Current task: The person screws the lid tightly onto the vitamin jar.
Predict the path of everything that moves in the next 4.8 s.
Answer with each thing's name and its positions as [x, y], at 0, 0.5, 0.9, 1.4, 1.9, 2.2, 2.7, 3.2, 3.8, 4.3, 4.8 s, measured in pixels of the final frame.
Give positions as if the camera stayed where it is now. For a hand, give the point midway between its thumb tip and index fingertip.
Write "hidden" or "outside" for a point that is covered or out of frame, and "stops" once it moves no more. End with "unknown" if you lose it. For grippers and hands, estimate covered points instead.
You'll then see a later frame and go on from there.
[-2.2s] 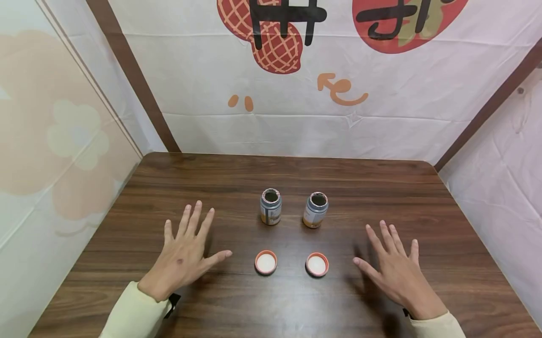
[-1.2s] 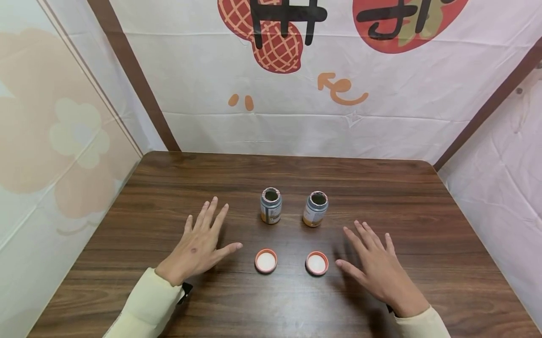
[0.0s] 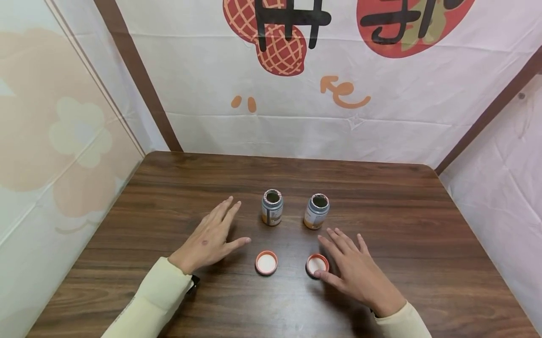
left hand: [233, 220] [238, 217] [242, 216] [245, 213] [249, 210] [251, 208] [256, 204] [257, 201] [259, 201] stops

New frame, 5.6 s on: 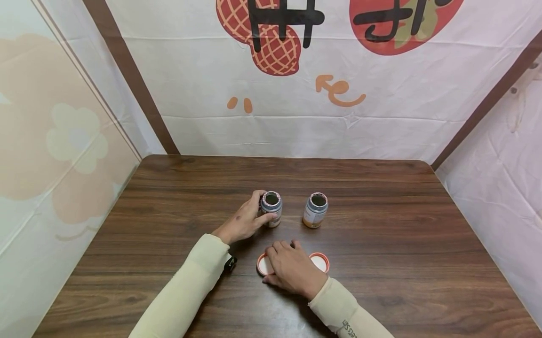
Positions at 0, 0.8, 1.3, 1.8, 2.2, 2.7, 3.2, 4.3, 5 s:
gray vitamin jar: [271, 209] [268, 211] [265, 212] [264, 214] [261, 215] [258, 216] [257, 218] [258, 220] [258, 222]
gray lid with orange interior: [268, 264] [268, 263] [271, 260] [271, 260] [272, 259] [274, 258] [275, 255] [282, 245] [284, 237]
left hand: [261, 204] [259, 207] [256, 207] [255, 210] [254, 211] [250, 215] [250, 217] [250, 220] [252, 221]
right hand: [255, 266] [257, 266] [258, 263] [258, 262] [258, 261] [260, 260] [261, 259] [269, 249] [268, 237]

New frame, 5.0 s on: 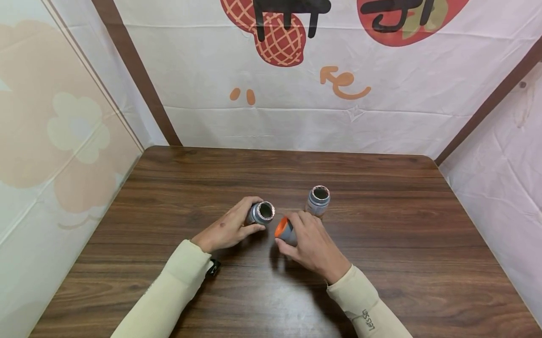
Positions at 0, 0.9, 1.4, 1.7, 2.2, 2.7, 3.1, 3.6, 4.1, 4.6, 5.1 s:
gray lid with orange interior: [286, 230] [287, 227] [284, 226] [282, 224] [280, 223] [278, 222] [277, 222] stops
right hand: [270, 230] [271, 226] [267, 224] [265, 223] [266, 220] [264, 220] [262, 220] stops

